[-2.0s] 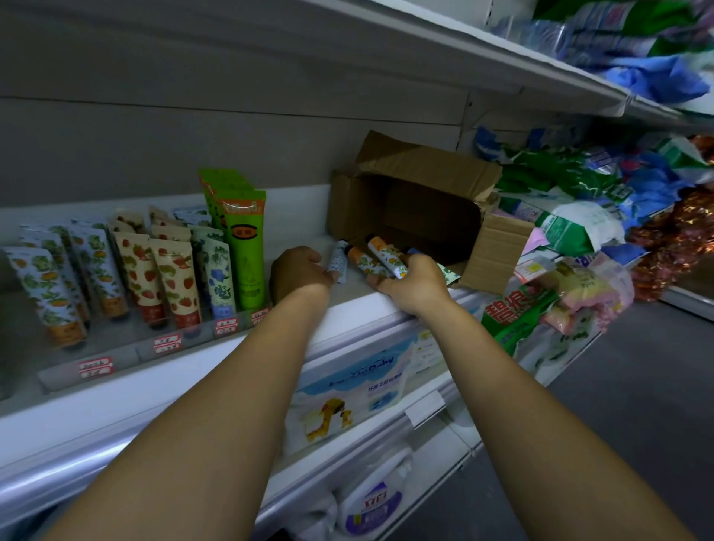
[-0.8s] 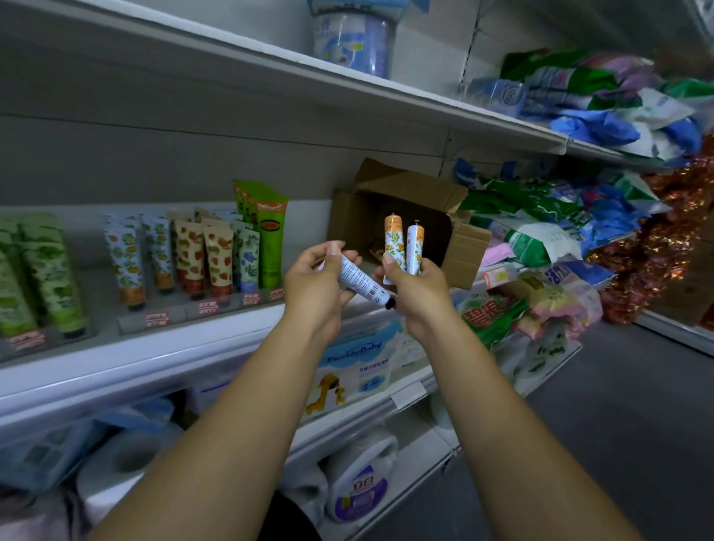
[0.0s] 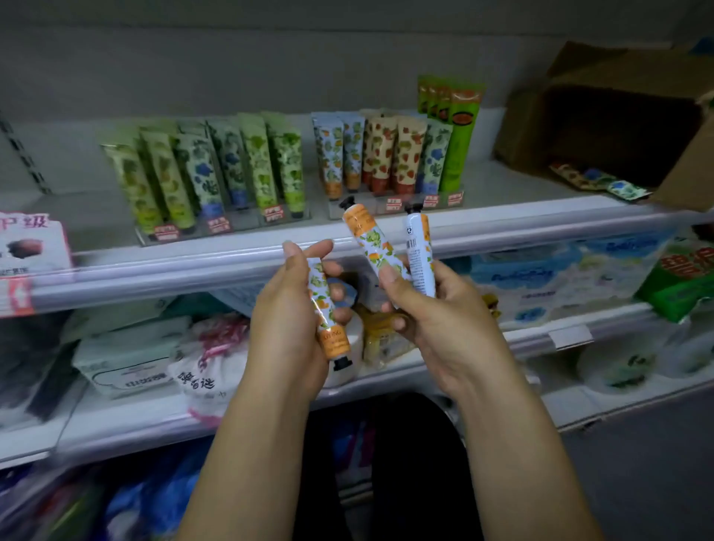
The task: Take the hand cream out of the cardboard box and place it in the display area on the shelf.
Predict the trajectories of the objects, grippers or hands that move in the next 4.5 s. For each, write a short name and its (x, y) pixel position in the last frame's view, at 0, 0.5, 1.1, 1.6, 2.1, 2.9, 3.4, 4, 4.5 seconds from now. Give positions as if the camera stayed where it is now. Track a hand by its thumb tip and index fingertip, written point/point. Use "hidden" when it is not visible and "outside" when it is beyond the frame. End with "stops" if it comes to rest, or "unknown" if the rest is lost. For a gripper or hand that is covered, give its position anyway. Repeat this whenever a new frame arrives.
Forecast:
light blue orange-print hand cream tube: (325, 312) (297, 325) (316, 355) (318, 364) (306, 339) (290, 285) (284, 227) (283, 214) (285, 215)
light blue orange-print hand cream tube: (374, 243) (360, 287) (385, 322) (359, 340) (324, 313) (306, 253) (295, 198) (297, 190) (301, 193)
light blue orange-print hand cream tube: (419, 252) (412, 272) (425, 286) (402, 297) (391, 302) (375, 206) (379, 112) (349, 134) (347, 144)
left hand: (294, 240)/(335, 245) (336, 274)/(326, 264) (338, 299)/(364, 313) (356, 330)/(367, 327) (338, 289)/(347, 300) (344, 240)/(330, 250) (298, 161)/(309, 193) (310, 164)/(311, 183) (316, 171)/(314, 186)
right hand: (379, 267)/(386, 264) (378, 285)/(387, 286) (402, 284)/(398, 294) (388, 297)/(380, 310) (392, 296)/(386, 287) (394, 206)/(392, 204) (390, 119)/(400, 118) (361, 136)/(371, 139) (354, 145)/(362, 143)

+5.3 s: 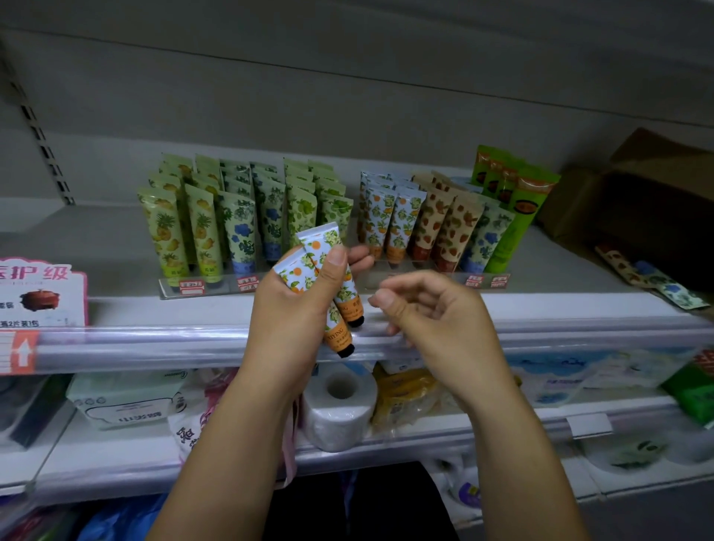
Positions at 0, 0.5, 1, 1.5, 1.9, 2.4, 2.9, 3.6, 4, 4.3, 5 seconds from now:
light blue orange-print hand cream tube: (314, 301) (319, 305) (319, 303) (320, 302) (316, 304) (326, 296) (389, 262) (395, 231) (386, 220) (388, 226) (381, 237)
light blue orange-print hand cream tube: (331, 271) (383, 261) (418, 225) (408, 234) stops
left hand: (339, 247)/(356, 250) (343, 243)/(343, 245) (342, 250)/(351, 260) (343, 250)/(351, 261) (314, 233)/(350, 256) (336, 235)/(362, 256) (391, 251)/(394, 243) (340, 208)/(352, 226) (307, 203)/(330, 246) (307, 213)/(333, 258) (306, 220)/(336, 257)
right hand: (378, 297)/(381, 289) (382, 292)/(386, 272) (419, 259)/(419, 243) (406, 264)/(416, 257) (413, 263)/(420, 254) (339, 329)/(345, 322) (435, 230)/(436, 214) (416, 187)/(428, 202) (399, 183)/(411, 190) (397, 185)/(410, 194) (384, 195)/(394, 200)

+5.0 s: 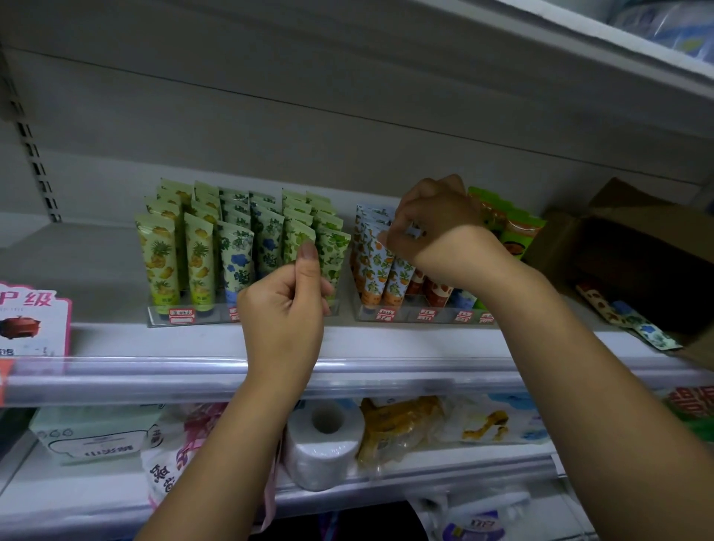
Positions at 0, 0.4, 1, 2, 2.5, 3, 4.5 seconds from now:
cream strawberry-print hand cream tube: (601, 306) (601, 306) (601, 306) (601, 306) (601, 306) (601, 306) (630, 287)
pale green blue-flower hand cream tube: (648, 329) (648, 329) (648, 329) (648, 329) (630, 313) hidden (641, 308)
left hand: (305, 253)/(333, 292) (306, 251)/(333, 292) (307, 256)/(334, 294) (600, 302)/(563, 332) (571, 291)/(559, 316) (570, 287)/(557, 312) (628, 283)/(628, 288)
right hand: (380, 231)/(390, 236) (411, 210)/(419, 222) (410, 238)/(415, 247) (622, 321)/(618, 316) (639, 308)/(635, 304) (618, 316)/(627, 319) (664, 320)/(703, 271)

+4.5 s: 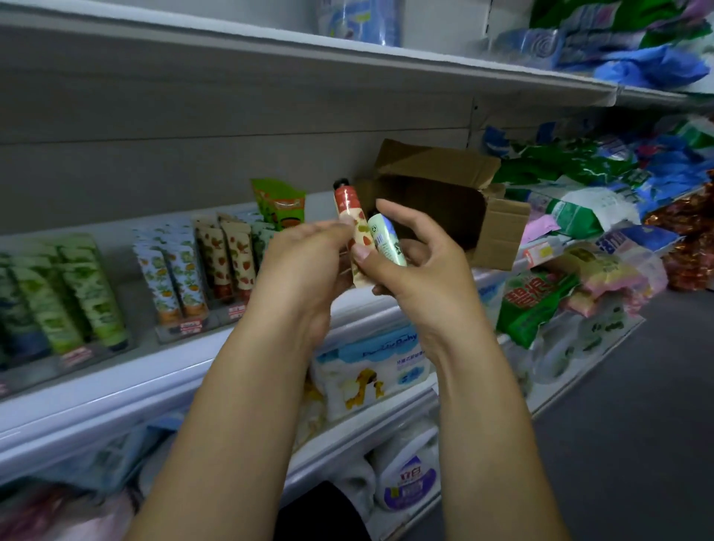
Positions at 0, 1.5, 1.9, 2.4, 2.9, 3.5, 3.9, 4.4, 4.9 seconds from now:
cream strawberry-print hand cream tube: (353, 226) (69, 382) (85, 398) (120, 393) (156, 351) (175, 368) (166, 398) (179, 395) (189, 380)
pale green blue-flower hand cream tube: (386, 240) (210, 332) (242, 351) (244, 355) (242, 342) (227, 354) (212, 380) (160, 384) (164, 369)
left hand: (349, 224)/(357, 227) (57, 369)/(56, 351) (78, 378)/(81, 370) (115, 372)/(145, 370) (178, 345)/(183, 334) (209, 394)/(211, 345) (201, 409)/(217, 366) (162, 396)/(187, 373) (168, 382)/(178, 361)
right hand: (356, 245)/(377, 196) (176, 320)/(171, 325) (192, 342)/(216, 342) (221, 358)/(224, 336) (221, 342)/(230, 326) (211, 360)/(217, 348) (213, 359)/(201, 355) (213, 356)/(210, 343) (206, 333)/(206, 334)

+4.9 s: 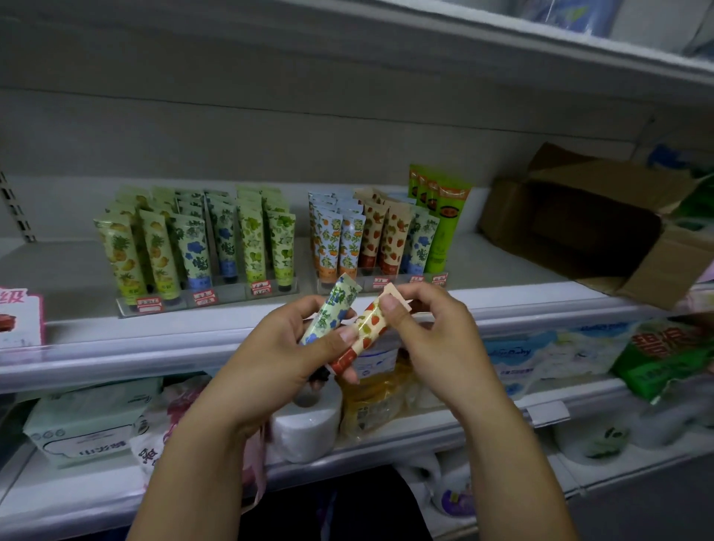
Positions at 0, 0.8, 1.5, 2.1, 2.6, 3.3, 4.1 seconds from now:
cream strawberry-print hand cream tube: (367, 330) (393, 239) (376, 242) (373, 238) (370, 243) (370, 243) hidden
pale green blue-flower hand cream tube: (329, 316) (315, 224) (318, 228) (315, 231) (316, 231) (339, 246) (225, 246)
left hand: (351, 327)/(352, 312) (330, 220)/(322, 252) (333, 226)/(321, 259) (330, 227)/(326, 253) (330, 222)/(323, 234) (303, 229)/(328, 292) (93, 244)/(129, 243)
right hand: (384, 295)/(379, 295) (406, 197)/(411, 204) (380, 215)/(384, 222) (382, 211)/(383, 212) (387, 197)/(387, 200) (350, 210)/(354, 216) (239, 196)/(246, 207)

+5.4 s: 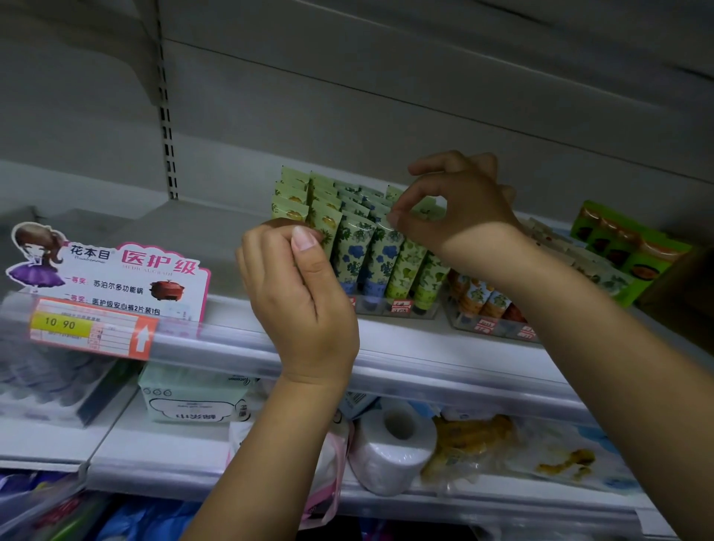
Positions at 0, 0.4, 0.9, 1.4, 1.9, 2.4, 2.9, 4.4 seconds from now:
pale green blue-flower hand cream tube: (382, 262) (381, 263) (377, 262) (375, 260) (375, 249) (371, 264) (371, 266) (386, 260)
left hand: (288, 239)/(314, 246) (290, 238)/(315, 245) (290, 238)/(315, 246) (288, 237)/(316, 244) (335, 203)/(339, 189) (326, 190)/(335, 174) (331, 192)/(343, 184) (350, 175)/(357, 175)
right hand: (387, 214)/(398, 218) (386, 211)/(397, 216) (384, 208)/(391, 214) (388, 204)/(393, 206) (392, 189)/(393, 193) (363, 199)/(362, 198) (358, 210)/(360, 210) (405, 224)/(409, 229)

